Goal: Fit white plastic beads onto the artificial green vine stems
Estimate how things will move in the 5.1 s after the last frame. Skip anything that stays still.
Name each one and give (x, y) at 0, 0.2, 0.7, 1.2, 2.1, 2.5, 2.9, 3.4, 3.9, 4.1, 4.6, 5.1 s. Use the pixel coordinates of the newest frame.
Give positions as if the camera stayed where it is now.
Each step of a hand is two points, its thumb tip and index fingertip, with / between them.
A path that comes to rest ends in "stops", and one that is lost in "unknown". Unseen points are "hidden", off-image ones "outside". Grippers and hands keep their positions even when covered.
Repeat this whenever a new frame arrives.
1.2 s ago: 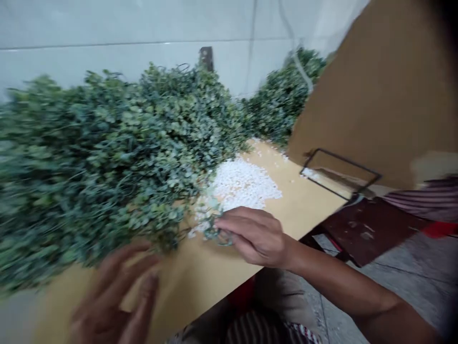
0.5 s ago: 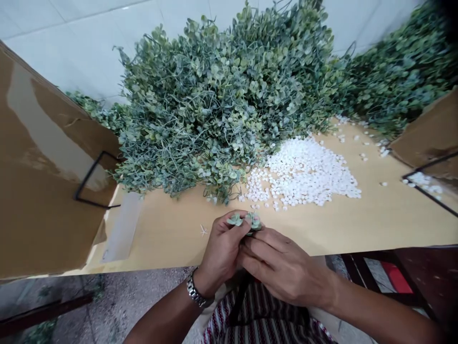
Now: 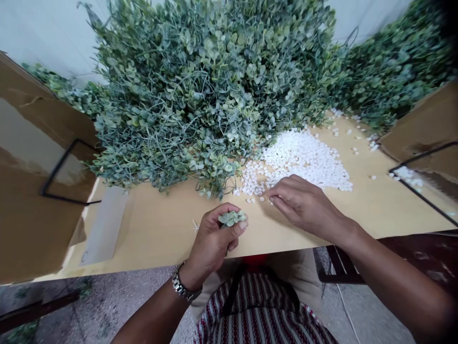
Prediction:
green artificial vine sprig: (232, 219) (232, 217) (235, 216) (245, 220) (248, 227) (248, 226) (251, 227) (250, 227) (240, 225) (237, 223) (239, 223) (241, 225)
white plastic bead: hidden hidden (259, 204) (262, 212) (264, 221) (262, 219) (262, 219) (259, 219) (256, 220) (254, 219) (255, 221) (255, 224)
white plastic bead: hidden hidden (247, 201) (247, 201) (247, 201) (247, 201) (247, 201) (247, 201) (247, 201) (249, 205) (256, 217) (256, 221)
left hand: (253, 222)/(244, 219) (249, 220)/(250, 220) (249, 216)/(248, 217) (256, 216)/(261, 226) (256, 224)/(258, 237) (254, 223)/(258, 234) (255, 224)/(257, 234) (252, 225)/(256, 233) (248, 223)/(250, 224) (245, 220)/(248, 223) (248, 221)/(252, 223) (249, 222)/(253, 227)
right hand: (274, 198)/(267, 199) (253, 200)/(252, 203) (261, 203)/(259, 205) (262, 208)/(261, 212) (262, 217)/(262, 221) (260, 216)/(260, 219) (260, 216)/(261, 220) (258, 215)/(260, 220) (262, 200)/(254, 201) (247, 200)/(244, 201) (255, 216)/(255, 218) (255, 218)/(254, 220)

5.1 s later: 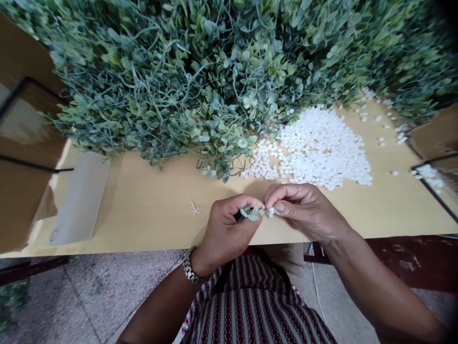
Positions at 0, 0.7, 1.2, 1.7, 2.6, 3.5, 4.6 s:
green artificial vine sprig: (251, 213) (255, 218) (256, 219) (258, 219) (253, 213) (266, 210) (265, 221)
white plastic bead: (269, 214) (270, 218) (269, 220) (269, 221) (267, 205) (274, 206) hidden
left hand: (261, 211)/(266, 218) (262, 213)/(267, 220) (262, 215)/(267, 223) (263, 215)/(267, 224) (259, 215)/(258, 213) (266, 213)/(275, 215) (270, 217)/(280, 227)
right hand: (272, 208)/(268, 209) (270, 210)/(267, 211) (268, 212)/(269, 213) (267, 214)/(270, 213) (278, 212)/(276, 212) (305, 196)/(297, 193) (282, 215)/(278, 217)

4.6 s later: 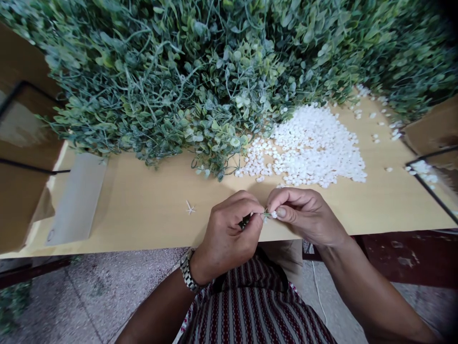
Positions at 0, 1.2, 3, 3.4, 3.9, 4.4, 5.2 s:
green artificial vine sprig: (256, 218) (265, 214) hidden hidden hidden hidden hidden
green artificial vine sprig: hidden hidden hidden (235, 121) (285, 164) (260, 208) (264, 198)
left hand: (262, 214)/(271, 224) (260, 213)/(269, 224) (276, 312)/(291, 322) (202, 149)/(213, 124) (232, 200)/(249, 183) (279, 221)/(263, 190) (261, 206)/(271, 198)
right hand: (273, 212)/(270, 214) (268, 212)/(268, 212) (228, 172)/(230, 178) (256, 116)/(260, 127) (305, 178)/(301, 185) (268, 227)/(274, 244) (294, 188)/(287, 190)

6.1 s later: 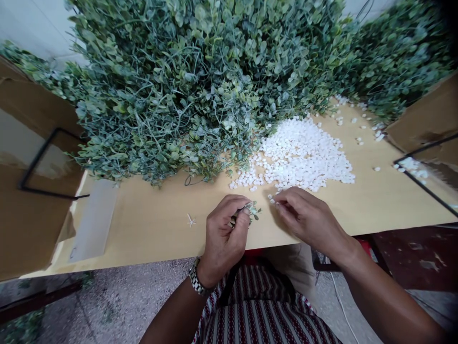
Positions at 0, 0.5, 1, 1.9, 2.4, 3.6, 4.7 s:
green artificial vine sprig: (248, 212) (262, 212) (260, 216) (265, 223) (266, 221) (249, 216) (252, 221)
white plastic bead: (272, 201) (277, 212) (276, 214) (271, 222) (270, 220) (250, 202) (252, 206)
left hand: (248, 211)/(259, 208) (259, 217)/(269, 202) (260, 218)/(269, 214) (262, 222)/(273, 224) (261, 220)/(272, 222) (250, 207)/(253, 198) (256, 217)/(258, 203)
right hand: (281, 206)/(276, 206) (278, 211)/(277, 210) (276, 214)/(278, 211) (270, 221)/(273, 219) (270, 219)/(273, 219) (278, 192)/(272, 193) (265, 214)/(263, 213)

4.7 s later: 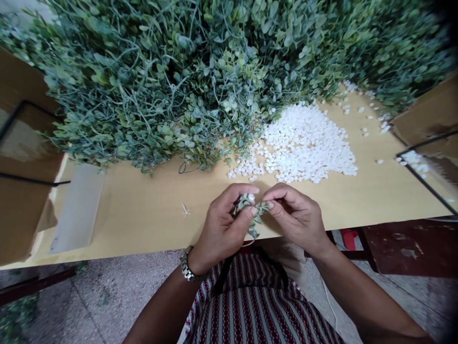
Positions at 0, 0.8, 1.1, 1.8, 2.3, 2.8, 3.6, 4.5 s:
green artificial vine sprig: (250, 212) (258, 213) (257, 217) (263, 222) (262, 222) (261, 221) (259, 221) (256, 221)
white plastic bead: (251, 197) (255, 197) (261, 204) (257, 215) (258, 218) (258, 219) (256, 215) (242, 204)
white plastic bead: hidden (281, 211) (272, 213) (278, 213) (276, 216) (274, 214) (269, 212) (258, 201)
left hand: (255, 208)/(259, 194) (256, 208)/(261, 197) (267, 217)/(268, 209) (264, 218)/(274, 224) (264, 218)/(272, 229) (264, 216)/(271, 227) (264, 214)/(268, 224) (261, 208)/(258, 212)
right hand: (265, 205)/(263, 204) (282, 208)/(279, 209) (275, 212)/(272, 214) (280, 209)/(277, 212) (277, 211)/(274, 214) (271, 211)/(271, 214) (268, 207)/(267, 210) (268, 214)/(266, 214)

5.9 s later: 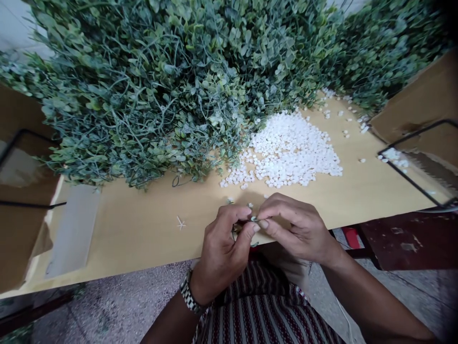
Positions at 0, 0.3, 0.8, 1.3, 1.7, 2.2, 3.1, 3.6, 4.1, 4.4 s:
green artificial vine sprig: (248, 223) (246, 222) (238, 221) (242, 221) (248, 223) (251, 225) (253, 222) (252, 218) (251, 213) (250, 215)
white plastic bead: (230, 200) (226, 200) (215, 196) (223, 197) (229, 198) (230, 199) (232, 200) (232, 200) (233, 199) (228, 200)
white plastic bead: (250, 205) (248, 205) (240, 199) (243, 200) (251, 205) (251, 207) (254, 206) (255, 205) (255, 207) (252, 207)
white plastic bead: hidden hidden (300, 221) (296, 219) (272, 220) (269, 223) (266, 218) (264, 218) (263, 218) (263, 223)
left hand: (252, 227)/(251, 215) (251, 230)/(260, 226) (240, 224)/(248, 227) (245, 221)/(253, 221) (254, 224)/(260, 227) (256, 229)/(268, 224) (257, 226)/(266, 232) (256, 227)/(266, 233) (253, 230)/(265, 237) (253, 233)/(266, 239)
right hand: (261, 225)/(258, 227) (262, 228)/(260, 234) (286, 190)/(277, 190) (298, 223)/(296, 226) (269, 225)/(275, 223) (271, 229)/(275, 221) (268, 222)/(274, 220) (263, 225)/(269, 224) (264, 227)/(265, 224) (267, 227)/(268, 228)

